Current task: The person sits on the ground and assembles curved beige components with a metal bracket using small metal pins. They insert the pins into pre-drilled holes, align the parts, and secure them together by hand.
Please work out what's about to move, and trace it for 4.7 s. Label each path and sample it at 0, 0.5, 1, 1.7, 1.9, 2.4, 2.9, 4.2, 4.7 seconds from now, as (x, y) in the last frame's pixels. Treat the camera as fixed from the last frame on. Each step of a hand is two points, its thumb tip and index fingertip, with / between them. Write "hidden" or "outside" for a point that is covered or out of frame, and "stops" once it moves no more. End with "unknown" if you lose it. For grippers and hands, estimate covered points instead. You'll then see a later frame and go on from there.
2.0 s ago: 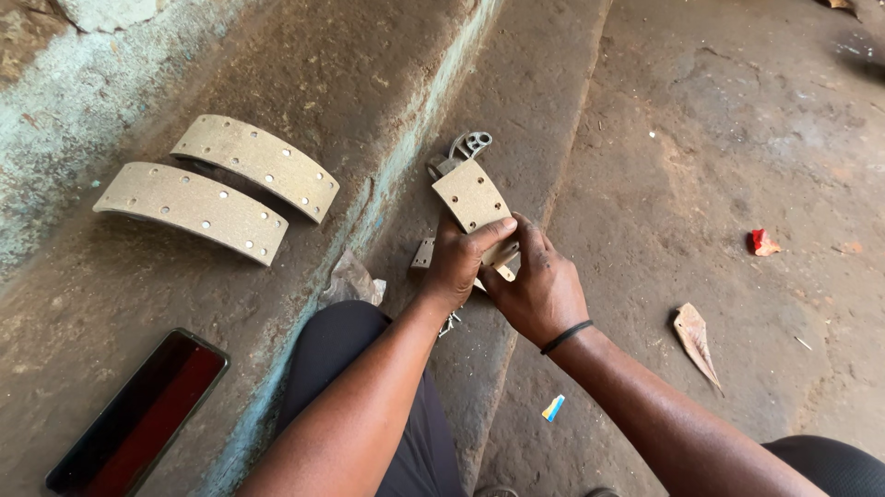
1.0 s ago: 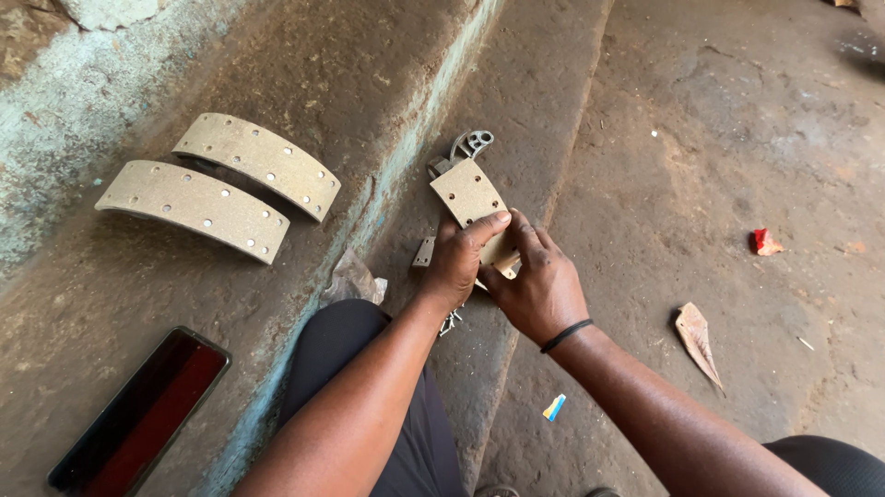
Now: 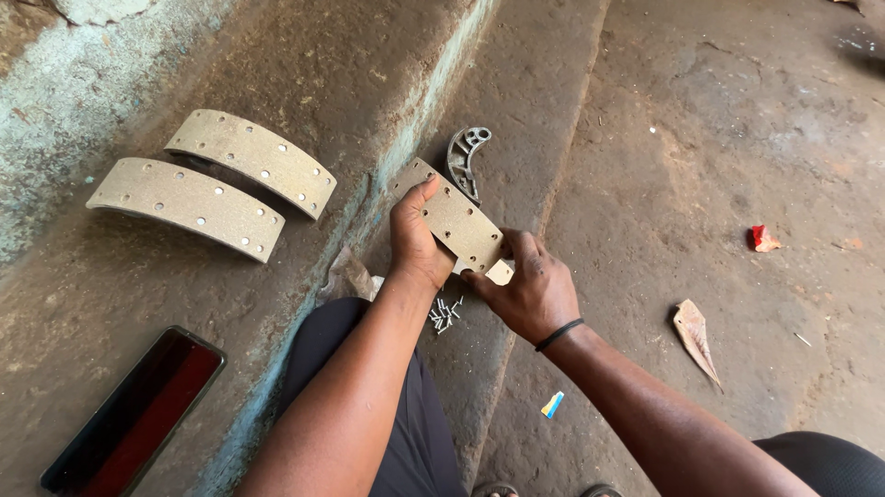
curved beige brake shoe with drilled lining: (454, 218) (434, 219) (464, 242) (467, 210) (541, 244) (594, 295) (500, 243) (394, 168) (419, 171)
small metal pin: hidden hidden hidden (534, 254) (601, 295) (658, 359) hidden hidden hidden
left hand: (428, 178)/(443, 173) (411, 175)/(427, 167) (454, 197)/(466, 200) (442, 158)/(464, 158) (522, 181)/(539, 178) (574, 224)/(589, 219) (464, 169)/(491, 171) (369, 113)/(395, 121) (371, 100)/(420, 121)
right hand: (471, 278)/(505, 236) (467, 299)/(488, 284) (465, 350)/(456, 341) (531, 254)/(538, 254) (615, 309)/(618, 301) (668, 382)/(674, 374) (542, 309)/(570, 293) (415, 297)/(416, 290) (493, 203)/(492, 205)

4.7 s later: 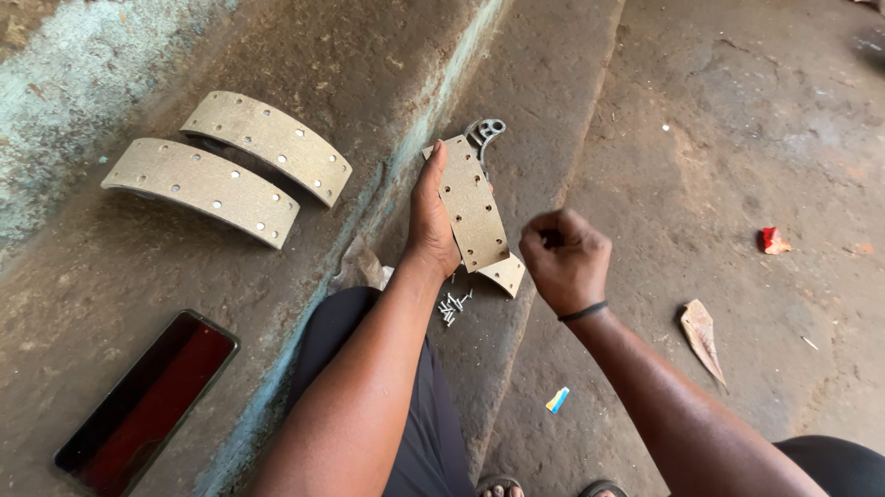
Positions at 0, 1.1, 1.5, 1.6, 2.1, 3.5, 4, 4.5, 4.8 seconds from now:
curved beige brake shoe with drilled lining: (470, 203) (526, 249) (531, 253) (533, 254) (524, 254) (514, 240) (528, 251) (546, 257) (552, 260)
small metal pin: hidden hidden hidden hidden hidden (504, 337) (566, 283) hidden hidden
left hand: (433, 144)/(470, 158) (507, 197)/(525, 207) (516, 202)/(528, 205) (514, 201)/(528, 202) (491, 189)/(518, 184) (492, 180)/(516, 181) (515, 193)/(529, 198) (538, 204)/(545, 209) (546, 207)/(554, 211)
right hand: (532, 230)/(531, 232) (551, 321)/(556, 314) (556, 322)/(565, 313) (556, 324)/(570, 320) (510, 358)/(493, 339) (512, 339)/(503, 330) (577, 290)/(578, 278) (580, 305)/(582, 296) (584, 305)/(586, 297)

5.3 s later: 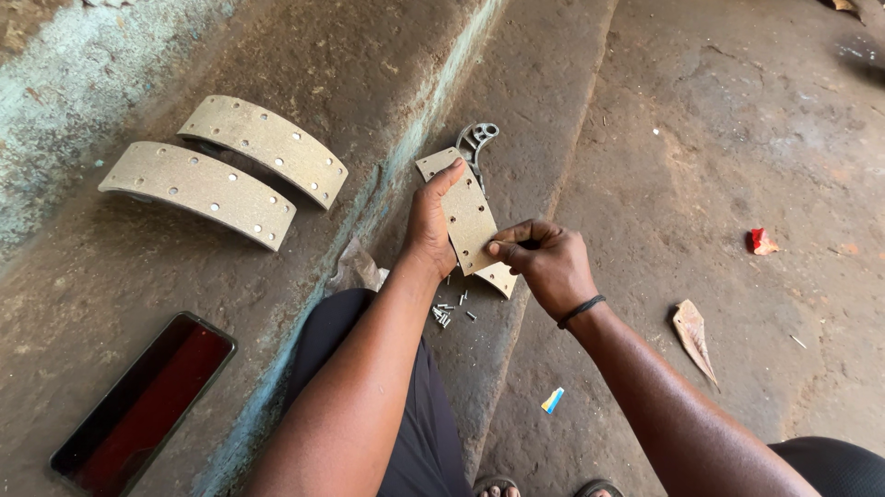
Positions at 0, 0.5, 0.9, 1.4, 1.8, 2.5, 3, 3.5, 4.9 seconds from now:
curved beige brake shoe with drilled lining: (465, 210) (481, 216) (479, 210) (486, 211) (482, 210) (508, 228) (503, 230) (504, 225) (488, 216)
small metal pin: (470, 315) (470, 315) (470, 315) hidden hidden (535, 251) hidden hidden hidden
left hand: (455, 162)/(467, 168) (475, 168)/(487, 177) (469, 160)/(482, 168) (472, 161)/(493, 160) (466, 155)/(486, 157) (488, 170)/(521, 183) (486, 178)/(507, 190) (495, 181)/(510, 191) (470, 163)/(488, 163)
right hand: (493, 247)/(497, 241) (501, 255)/(507, 248) (504, 288)/(499, 285) (483, 321)/(482, 319) (499, 302)/(498, 295) (550, 250)/(541, 243) (518, 280)/(512, 275) (511, 280)/(514, 274) (495, 315)/(475, 303)

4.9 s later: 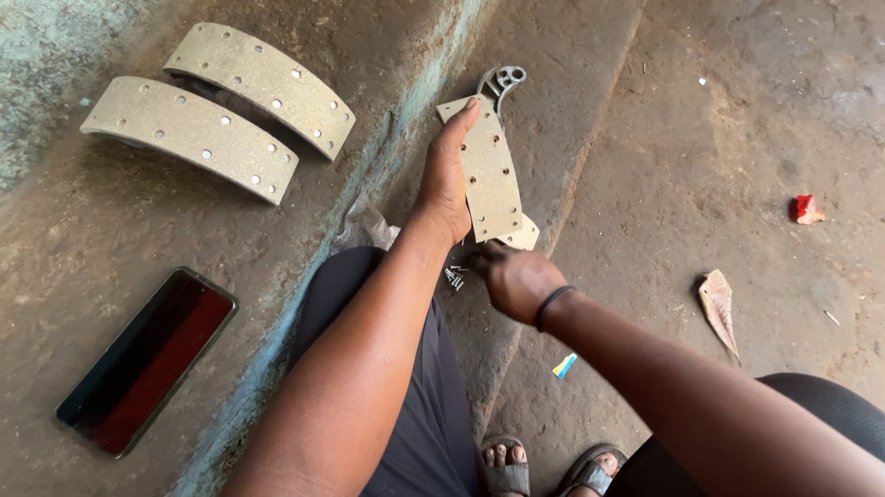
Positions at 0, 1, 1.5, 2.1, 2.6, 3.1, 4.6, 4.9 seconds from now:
curved beige brake shoe with drilled lining: (488, 170) (485, 164) (483, 161) (473, 158) (474, 159) (471, 159) (500, 175) (502, 176)
left hand: (469, 107)/(491, 108) (462, 96)/(494, 100) (457, 92)/(489, 99) (443, 88)/(478, 99) (441, 85)/(479, 91) (435, 86)/(474, 91) (486, 106)/(521, 128) (491, 108)/(522, 131)
right hand: (495, 278)/(474, 264) (484, 269)/(486, 270) (475, 264)/(469, 252) (475, 268)/(471, 271) (484, 254)/(476, 262) (520, 216)/(509, 225) (527, 189)/(519, 186) (530, 188)/(524, 186)

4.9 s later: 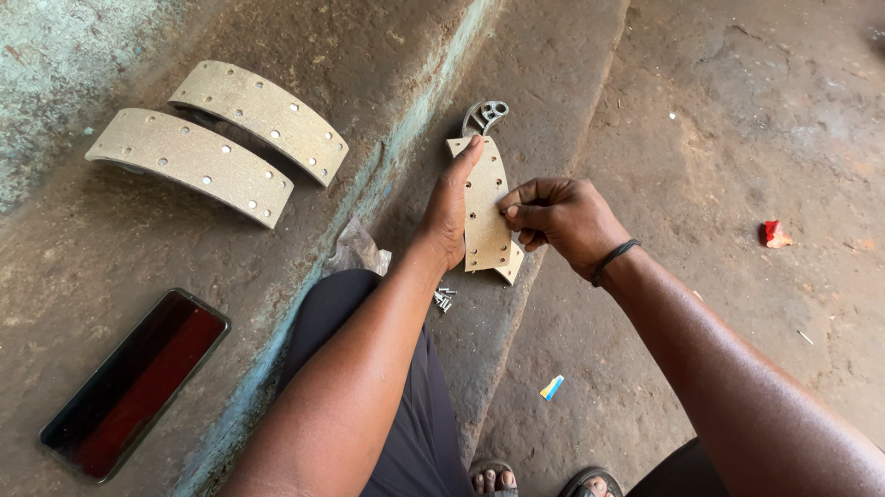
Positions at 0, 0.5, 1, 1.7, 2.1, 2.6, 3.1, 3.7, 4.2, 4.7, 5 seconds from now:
curved beige brake shoe with drilled lining: (484, 200) (486, 201) (485, 200) (489, 205) (494, 198) (494, 192) (492, 191) (473, 194) (474, 190) (473, 190) (467, 185)
small metal pin: hidden hidden (547, 198) (508, 196) (491, 216) hidden hidden (462, 214) (467, 214) (464, 214) (458, 208)
left hand: (472, 138)/(502, 159) (469, 137)/(498, 159) (458, 135)/(495, 151) (467, 141)/(504, 164) (481, 155)/(504, 169) (481, 152)/(501, 160) (472, 149)/(495, 154) (446, 135)/(474, 135) (444, 129)/(476, 130) (432, 128)/(463, 128) (417, 124)/(453, 121)
right hand: (510, 211)/(504, 209) (507, 211)/(515, 203) (548, 197)/(536, 191) (513, 202)/(511, 196) (496, 223)/(497, 216) (496, 227)/(494, 220) (494, 230)/(492, 220) (462, 311)/(448, 284) (454, 317)/(439, 306) (456, 314)/(434, 299) (459, 313)/(442, 303)

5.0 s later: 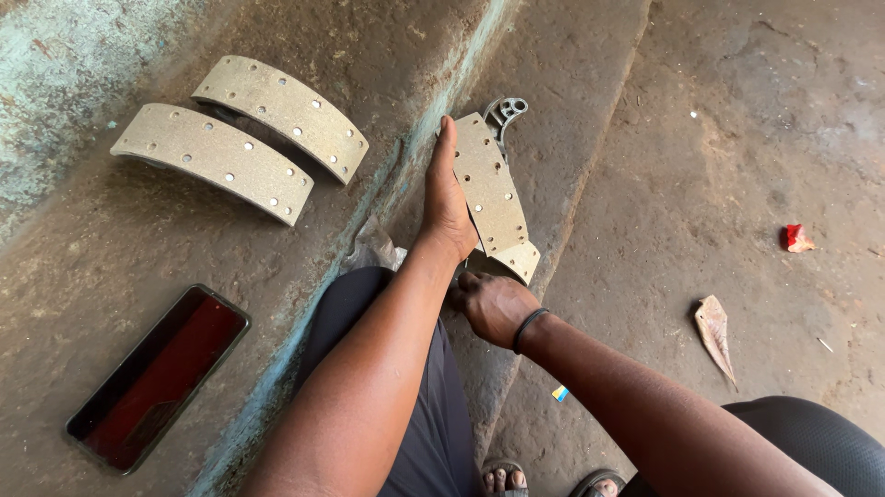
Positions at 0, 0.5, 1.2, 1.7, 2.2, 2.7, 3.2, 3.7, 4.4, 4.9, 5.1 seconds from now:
curved beige brake shoe with drilled lining: (488, 184) (484, 182) (486, 183) (483, 183) (480, 181) (485, 183) (507, 195) (515, 203) stops
small metal pin: hidden hidden hidden hidden hidden (528, 236) (546, 199) (538, 199) (543, 194) (538, 201) (540, 204)
left hand: (440, 122)/(475, 118) (436, 122)/(464, 120) (439, 122)/(473, 118) (435, 120)/(464, 119) (429, 121)/(464, 115) (436, 124)/(463, 119) (506, 152)/(524, 158) (522, 160)/(537, 166) (518, 158)/(532, 158) (529, 161)/(540, 164) (533, 167)/(540, 168)
right hand: (475, 312)/(458, 301) (476, 290)/(468, 284) (463, 306)/(471, 293) (473, 294)/(472, 293) (506, 278)/(500, 282) (534, 237)/(528, 237) (563, 193)/(556, 185) (547, 200)/(553, 191) (552, 197)/(556, 186) (545, 204)/(548, 195) (547, 211)/(550, 198)

